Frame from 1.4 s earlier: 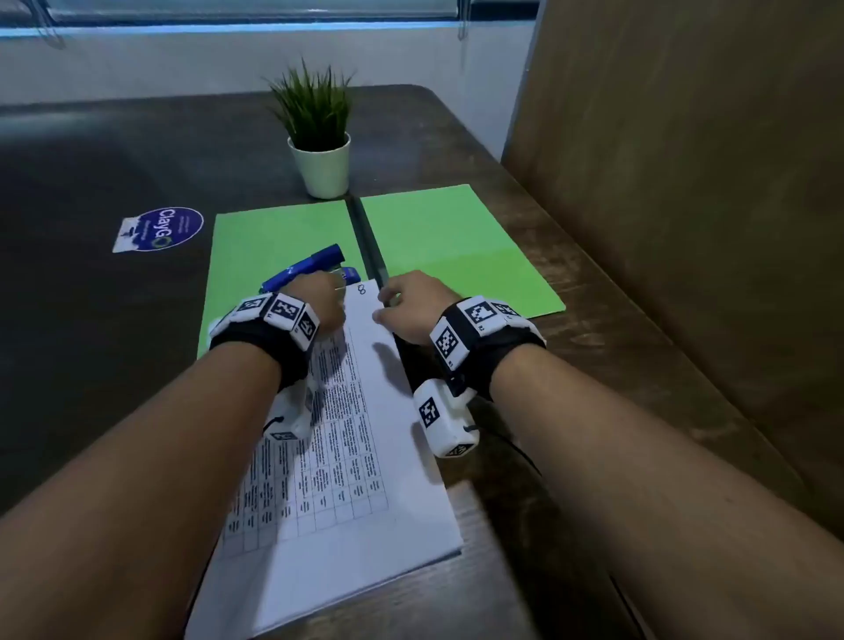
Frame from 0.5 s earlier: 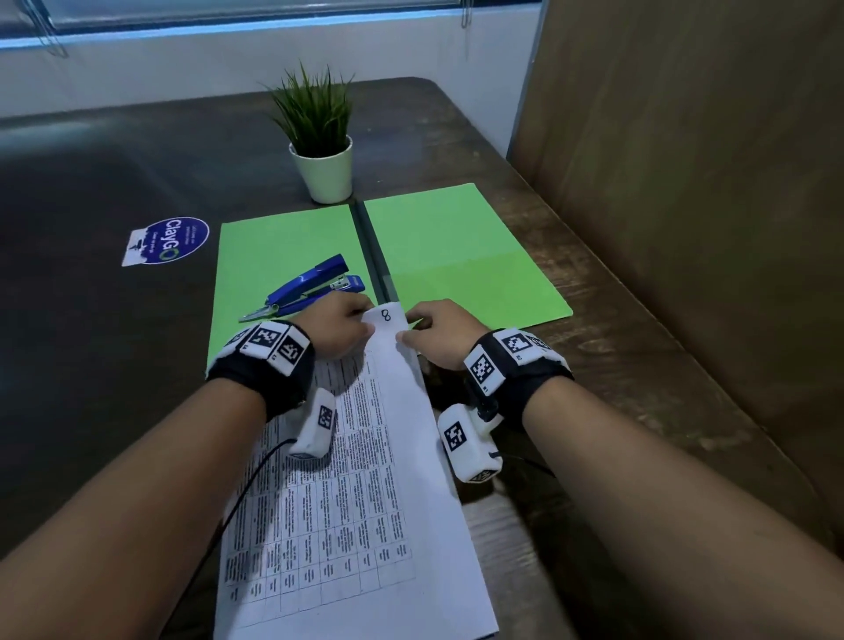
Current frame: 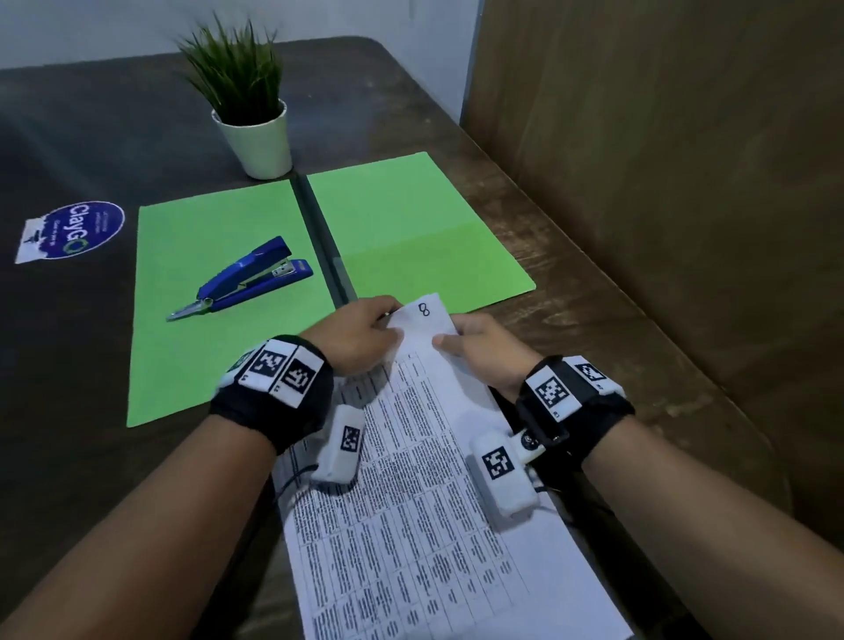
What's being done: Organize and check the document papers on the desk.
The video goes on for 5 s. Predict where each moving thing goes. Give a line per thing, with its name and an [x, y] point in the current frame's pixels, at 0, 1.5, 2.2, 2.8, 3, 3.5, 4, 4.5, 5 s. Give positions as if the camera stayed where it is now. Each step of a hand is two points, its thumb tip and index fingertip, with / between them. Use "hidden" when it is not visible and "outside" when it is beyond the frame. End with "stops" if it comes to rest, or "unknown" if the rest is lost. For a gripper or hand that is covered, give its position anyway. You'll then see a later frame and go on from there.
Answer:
stack of white printed papers: [410, 482] [441, 544] [445, 555] [444, 549] stops
left hand: [396, 326]/[406, 329] [398, 374]/[431, 344] [407, 379]/[427, 354] [423, 387]/[412, 390] [420, 374]/[425, 388] [421, 377]/[419, 385] [416, 373]/[414, 381] [408, 365]/[412, 393] [409, 393]/[422, 384]
right hand: [435, 341]/[418, 345] [487, 385]/[471, 388] [507, 410]/[499, 375] [482, 405]/[498, 404] [484, 402]/[504, 421] [484, 398]/[492, 403] [483, 395]/[495, 406] [485, 394]/[494, 418] [489, 385]/[497, 416]

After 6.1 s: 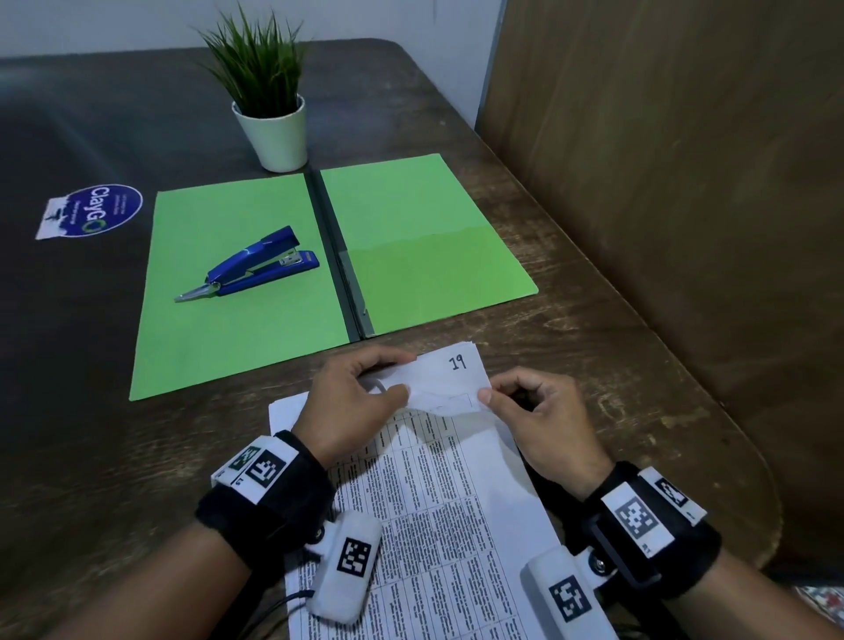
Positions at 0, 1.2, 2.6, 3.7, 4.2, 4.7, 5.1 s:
left hand: [405, 387]/[416, 359] [420, 391]/[417, 359] [416, 377]/[416, 355] [421, 374]/[418, 374] [421, 384]/[415, 354] [420, 384]/[413, 383] [414, 360]/[419, 382]
right hand: [480, 392]/[481, 398] [482, 392]/[479, 393] [483, 388]/[482, 377] [473, 394]/[478, 416] [467, 401]/[486, 396] [469, 399]/[491, 397] [479, 378]/[494, 416]

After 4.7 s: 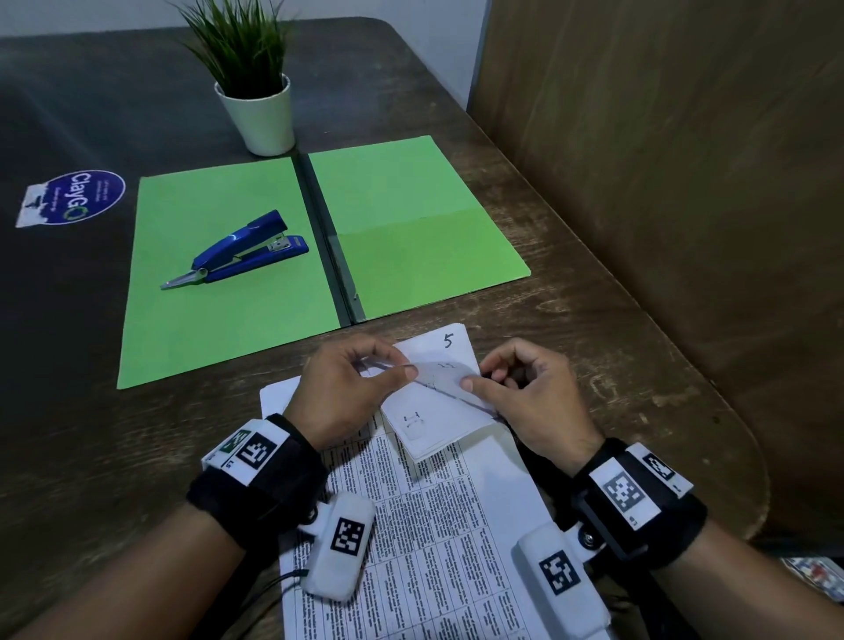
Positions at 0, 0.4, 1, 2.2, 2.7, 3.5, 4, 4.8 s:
left hand: [412, 368]/[405, 367] [404, 344]/[410, 367] [411, 366]/[400, 365] [402, 368]/[407, 357] [402, 341]/[408, 370] [408, 365]/[409, 339] [412, 354]/[412, 348] [399, 337]/[398, 380]
right hand: [461, 383]/[483, 379] [470, 360]/[486, 398] [460, 383]/[478, 383] [466, 373]/[464, 349] [477, 360]/[472, 367] [470, 372]/[469, 387] [457, 381]/[463, 383] [467, 365]/[473, 384]

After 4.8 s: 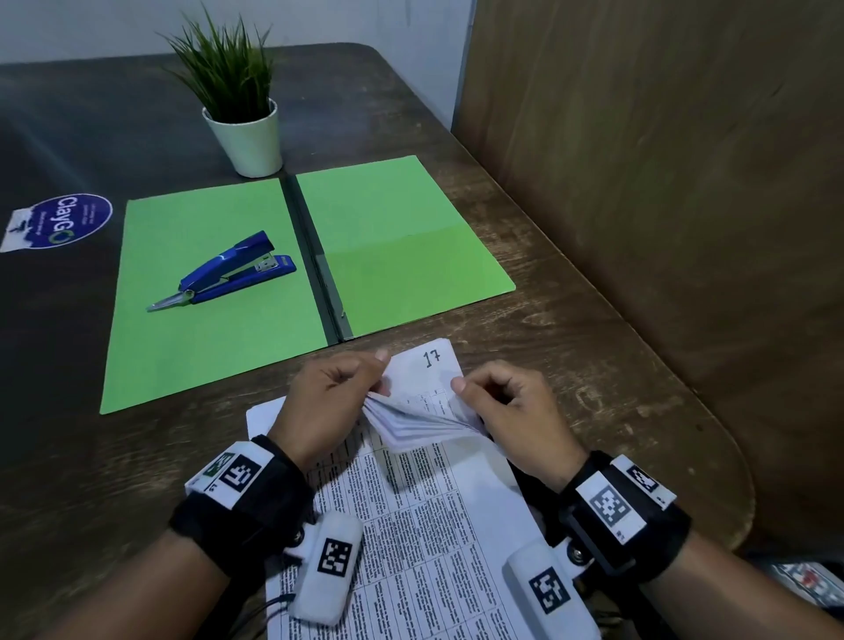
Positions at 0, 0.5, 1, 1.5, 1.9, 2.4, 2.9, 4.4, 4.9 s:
left hand: [386, 355]/[386, 398] [392, 378]/[393, 354] [396, 377]/[394, 379] [395, 384]/[393, 361] [398, 383]/[399, 374] [395, 383]/[396, 349] [392, 360]/[396, 379] [393, 365]/[397, 384] [400, 383]/[396, 358]
right hand: [454, 380]/[460, 400] [447, 400]/[465, 400] [457, 377]/[451, 391] [452, 394]/[459, 407] [458, 377]/[457, 411] [454, 395]/[447, 395] [460, 373]/[458, 404] [469, 370]/[464, 401] [454, 386]/[452, 368]

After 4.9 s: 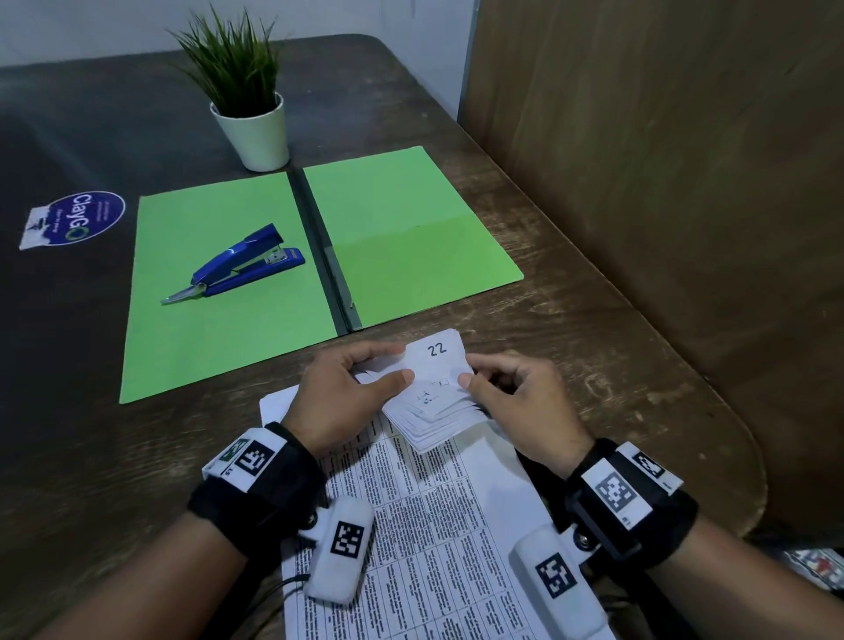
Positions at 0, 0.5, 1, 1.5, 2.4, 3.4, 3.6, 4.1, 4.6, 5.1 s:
left hand: [409, 372]/[404, 347] [409, 376]/[405, 344] [411, 378]/[404, 344] [411, 372]/[410, 357] [405, 378]/[406, 365] [390, 383]/[401, 355] [391, 382]/[406, 353] [397, 376]/[406, 372] [394, 379]/[405, 362] [396, 379]/[403, 348]
right hand: [462, 375]/[461, 357] [450, 387]/[458, 359] [453, 384]/[462, 362] [451, 386]/[457, 391] [452, 380]/[461, 393] [453, 393]/[457, 383] [449, 389]/[456, 395] [463, 380]/[466, 367] [456, 386]/[459, 384] [471, 358]/[478, 408]

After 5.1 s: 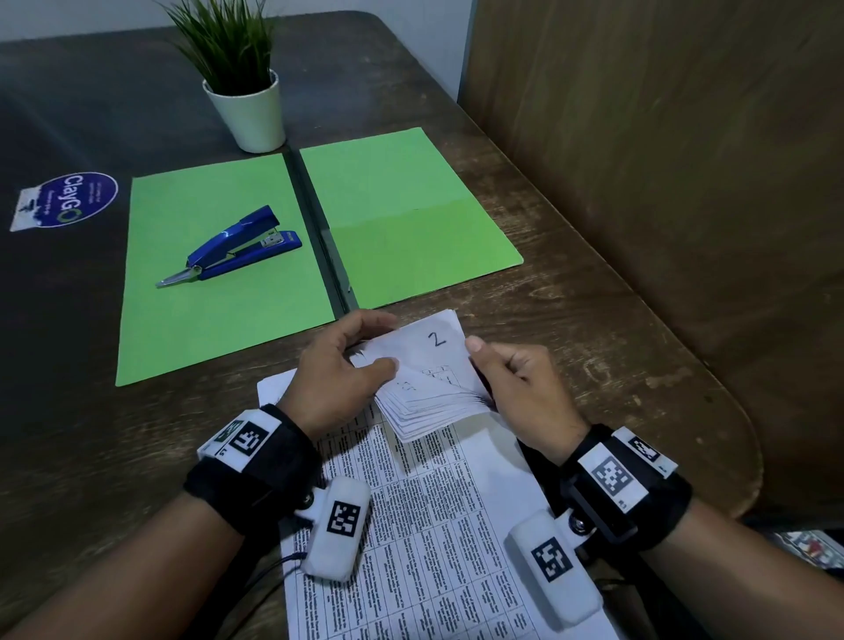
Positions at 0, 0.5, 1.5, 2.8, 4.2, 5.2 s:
left hand: [393, 362]/[401, 331] [391, 360]/[401, 353] [393, 361]/[401, 359] [394, 354]/[402, 350] [389, 362]/[400, 359] [392, 359]/[401, 329]
right hand: [469, 341]/[476, 391] [459, 362]/[459, 342] [455, 363]/[468, 373] [461, 357]/[458, 334] [451, 367]/[465, 364] [451, 360]/[466, 391]

